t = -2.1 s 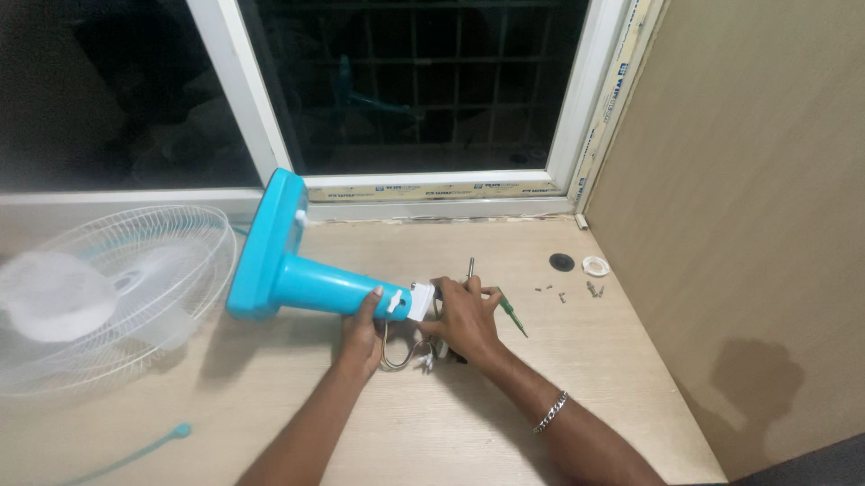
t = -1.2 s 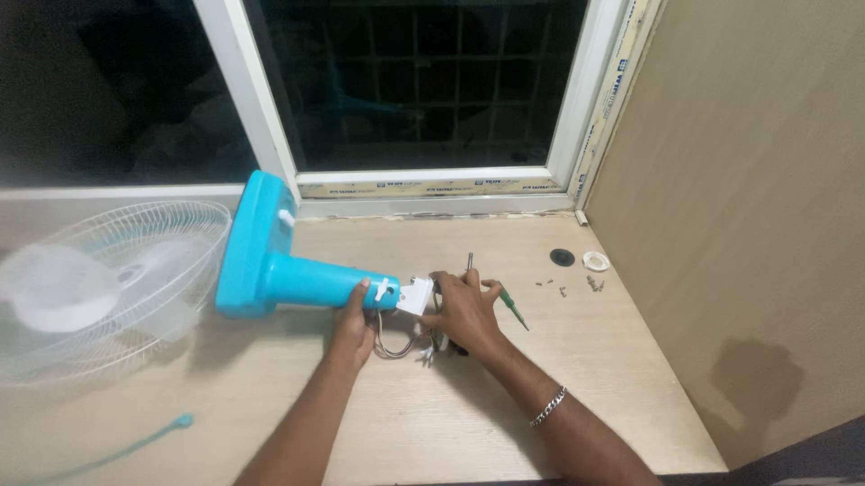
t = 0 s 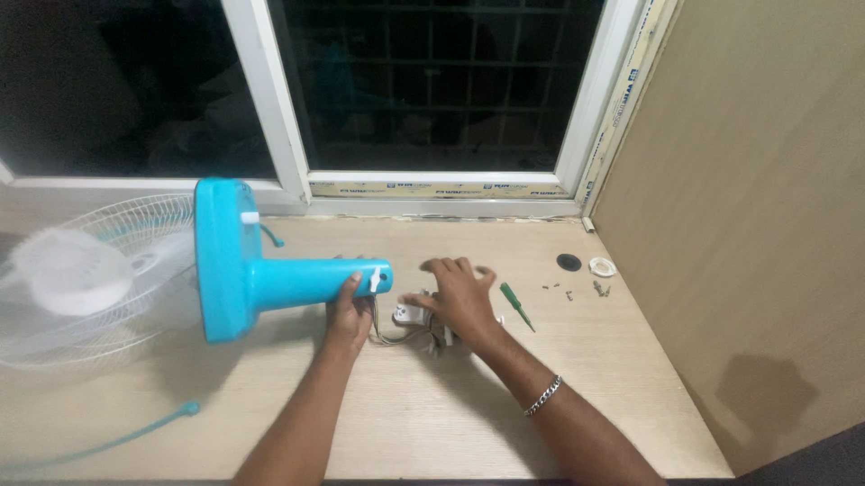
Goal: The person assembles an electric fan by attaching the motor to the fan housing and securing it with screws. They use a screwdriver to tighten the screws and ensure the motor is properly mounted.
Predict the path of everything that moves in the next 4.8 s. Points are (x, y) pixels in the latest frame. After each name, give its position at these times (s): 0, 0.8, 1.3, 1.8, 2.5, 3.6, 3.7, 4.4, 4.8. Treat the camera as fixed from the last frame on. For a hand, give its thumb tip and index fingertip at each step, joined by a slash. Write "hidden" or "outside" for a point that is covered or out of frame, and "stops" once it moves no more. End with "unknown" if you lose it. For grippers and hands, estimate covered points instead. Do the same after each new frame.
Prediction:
blue fan stand: (266, 279) (284, 282) (295, 286) (283, 286) (290, 282) (275, 285) (275, 285) (293, 282) (297, 282)
left hand: (357, 277)/(342, 258) (373, 281)/(359, 259) (381, 288)/(364, 261) (368, 283)/(355, 259) (376, 285)/(365, 260) (361, 281)/(350, 259) (360, 280)/(351, 259) (379, 285)/(365, 260) (379, 287)/(366, 260)
right hand: (398, 303)/(423, 273) (390, 283)/(413, 282) (399, 303)/(398, 281) (386, 298)/(401, 280) (397, 291)/(394, 282) (395, 298)/(407, 268) (387, 297)/(406, 274) (390, 293)/(409, 281) (403, 284)/(403, 265)

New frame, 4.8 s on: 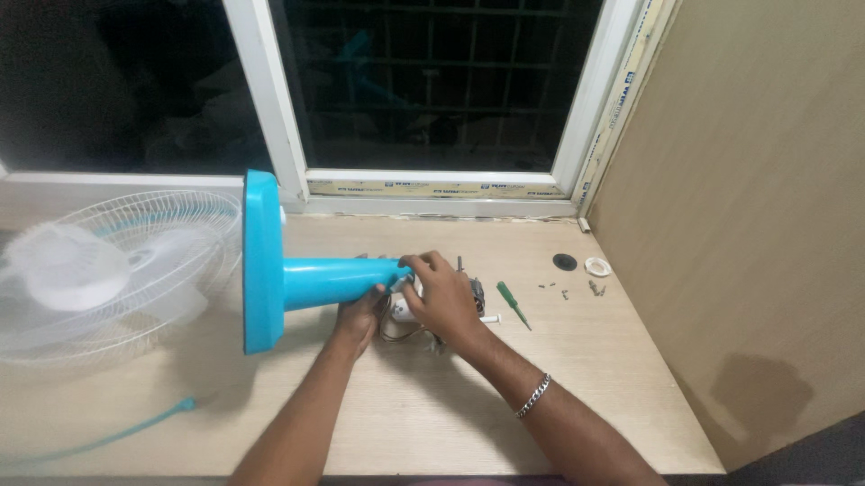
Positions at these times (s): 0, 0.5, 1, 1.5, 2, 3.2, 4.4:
right hand: (405, 282)/(404, 263) (399, 304)/(387, 279) (401, 294)/(403, 276) (396, 280)/(416, 277) (395, 291)/(407, 270) (406, 291)/(404, 266) (413, 290)/(405, 272)

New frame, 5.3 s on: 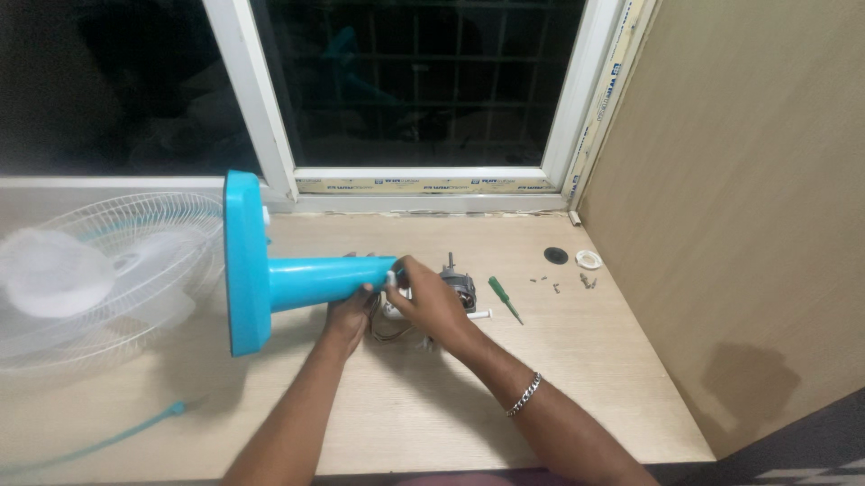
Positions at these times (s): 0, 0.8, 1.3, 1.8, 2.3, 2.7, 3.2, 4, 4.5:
blue fan stand: (283, 281) (287, 281) (283, 284) (278, 278) (257, 271) (262, 269) (287, 272) (313, 264) (314, 267)
fan motor with white bracket: (459, 292) (459, 292) (459, 292) (459, 292) (450, 319) (451, 319) (459, 315) stops
left hand: (371, 283)/(354, 256) (374, 286)/(358, 258) (373, 286)/(353, 255) (370, 279)/(352, 255) (344, 272)/(332, 267) (346, 273)/(339, 271) (366, 280)/(365, 277) (391, 285)/(386, 268) (391, 283)/(382, 266)
right hand: (386, 288)/(397, 275) (383, 285)/(404, 270) (383, 286)/(395, 265) (409, 287)/(390, 275) (417, 333)/(420, 276) (424, 322)/(422, 287) (437, 306)/(440, 276) stops

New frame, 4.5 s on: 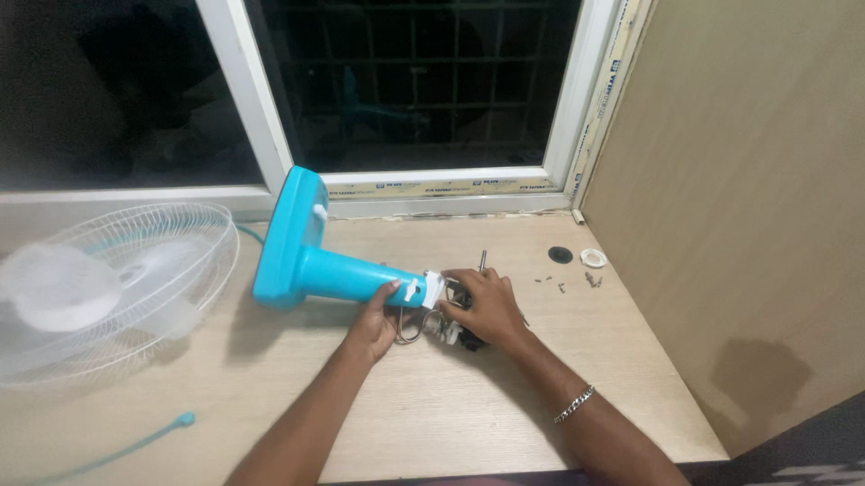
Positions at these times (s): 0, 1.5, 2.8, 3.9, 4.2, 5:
small bunch of metal screws: (591, 279) (591, 279) (578, 246) (471, 236) (438, 264) hidden
right hand: (438, 307)/(444, 275) (418, 325)/(426, 286) (572, 246)/(578, 242) (479, 244)/(470, 238) (443, 267)/(446, 280) (448, 281)/(447, 289)

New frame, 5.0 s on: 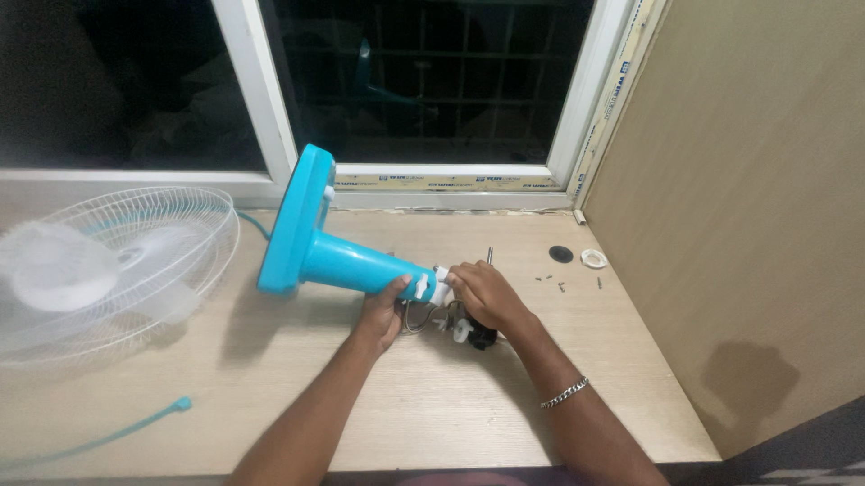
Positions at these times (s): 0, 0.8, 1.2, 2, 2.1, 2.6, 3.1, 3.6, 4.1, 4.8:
small bunch of metal screws: hidden (464, 270) (514, 248) (514, 261) (516, 257) (516, 264) (522, 264) (522, 257) hidden hidden
right hand: (452, 276)/(451, 285) (469, 275)/(469, 274) (513, 265)/(520, 255) (517, 275)/(520, 271) (519, 266)/(521, 269) (518, 268)/(516, 271) (521, 269)/(525, 278) (522, 259)/(519, 268) (471, 265)/(477, 281) (508, 257)/(509, 265)

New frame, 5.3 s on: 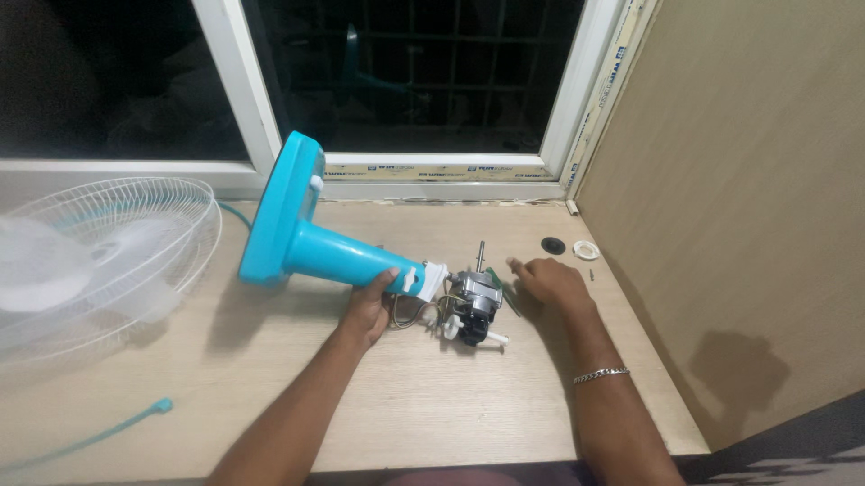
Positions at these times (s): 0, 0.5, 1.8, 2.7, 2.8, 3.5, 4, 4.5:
small bunch of metal screws: hidden hidden hidden (520, 272) (525, 251) (424, 266) stops
right hand: (510, 262)/(520, 280) (510, 275)/(524, 283) (510, 283)/(532, 297) (523, 266)/(529, 274) (530, 259)/(528, 263) (439, 279)/(429, 270) (431, 279)/(426, 271) (430, 284)/(428, 275)

